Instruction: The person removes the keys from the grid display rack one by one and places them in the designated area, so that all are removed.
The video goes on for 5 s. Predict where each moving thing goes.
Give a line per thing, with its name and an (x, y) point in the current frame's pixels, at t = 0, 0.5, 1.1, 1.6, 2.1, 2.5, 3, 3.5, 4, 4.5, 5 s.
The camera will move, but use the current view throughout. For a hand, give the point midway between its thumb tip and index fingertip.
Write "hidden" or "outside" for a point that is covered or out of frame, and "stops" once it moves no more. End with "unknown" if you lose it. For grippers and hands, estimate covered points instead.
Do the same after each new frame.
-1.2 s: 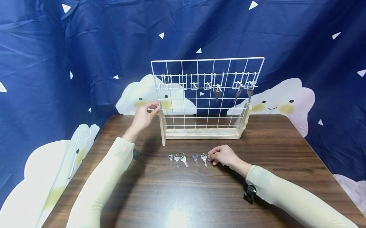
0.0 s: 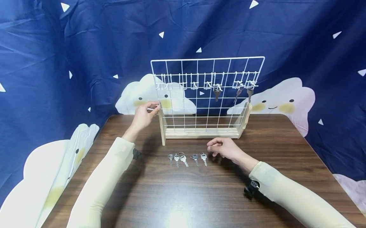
right hand: (212, 147) (213, 137) (216, 127) (218, 121) (219, 115) (221, 110) (222, 103) (223, 98) (223, 97) stops

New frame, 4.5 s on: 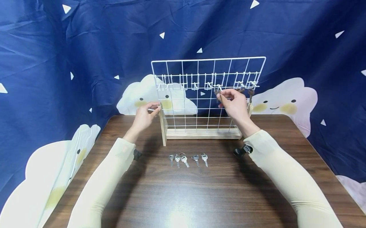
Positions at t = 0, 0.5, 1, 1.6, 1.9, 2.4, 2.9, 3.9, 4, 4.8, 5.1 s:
silver key with ring: (217, 94) (217, 94) (216, 95) (220, 99) (221, 99) (222, 101) (222, 107) (221, 126) (221, 128) (219, 142) (217, 146)
right hand: (222, 94) (223, 94) (223, 96) (225, 98) (227, 100) (228, 101) (229, 107) (227, 125) (227, 127) (225, 140) (222, 145)

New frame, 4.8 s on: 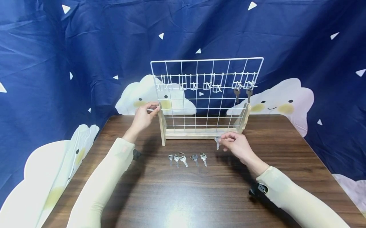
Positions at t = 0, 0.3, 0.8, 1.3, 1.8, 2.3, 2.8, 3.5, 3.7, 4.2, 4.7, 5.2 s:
silver key with ring: (217, 141) (216, 146) (214, 153) (214, 155) (215, 156) (215, 157) (212, 156) stops
right hand: (223, 140) (221, 145) (220, 151) (220, 154) (221, 155) (221, 155) (221, 155) (222, 147) (222, 144) (224, 137) (228, 128) (232, 118)

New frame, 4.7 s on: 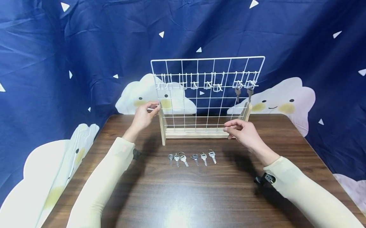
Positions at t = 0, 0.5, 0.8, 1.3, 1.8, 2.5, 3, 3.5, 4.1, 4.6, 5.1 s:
right hand: (228, 127) (233, 117) (235, 113) (240, 105) (244, 100) (244, 95) (242, 94) (241, 93) (242, 93) (245, 95) (247, 95)

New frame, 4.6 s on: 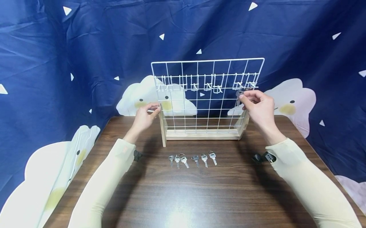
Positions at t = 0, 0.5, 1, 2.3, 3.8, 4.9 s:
silver key with ring: (240, 96) (241, 96) (243, 98) (231, 124) (223, 149) (222, 157)
right hand: (245, 96) (247, 96) (248, 98) (237, 124) (230, 148) (229, 156)

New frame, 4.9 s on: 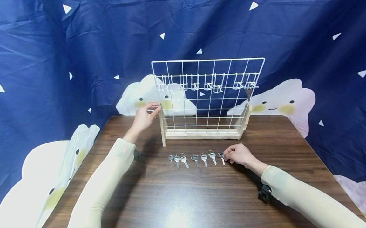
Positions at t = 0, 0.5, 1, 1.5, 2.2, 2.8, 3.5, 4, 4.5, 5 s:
right hand: (228, 156) (229, 156) (230, 150) (233, 139) (235, 130) (243, 116) (251, 106) (256, 100) (256, 95) (253, 92)

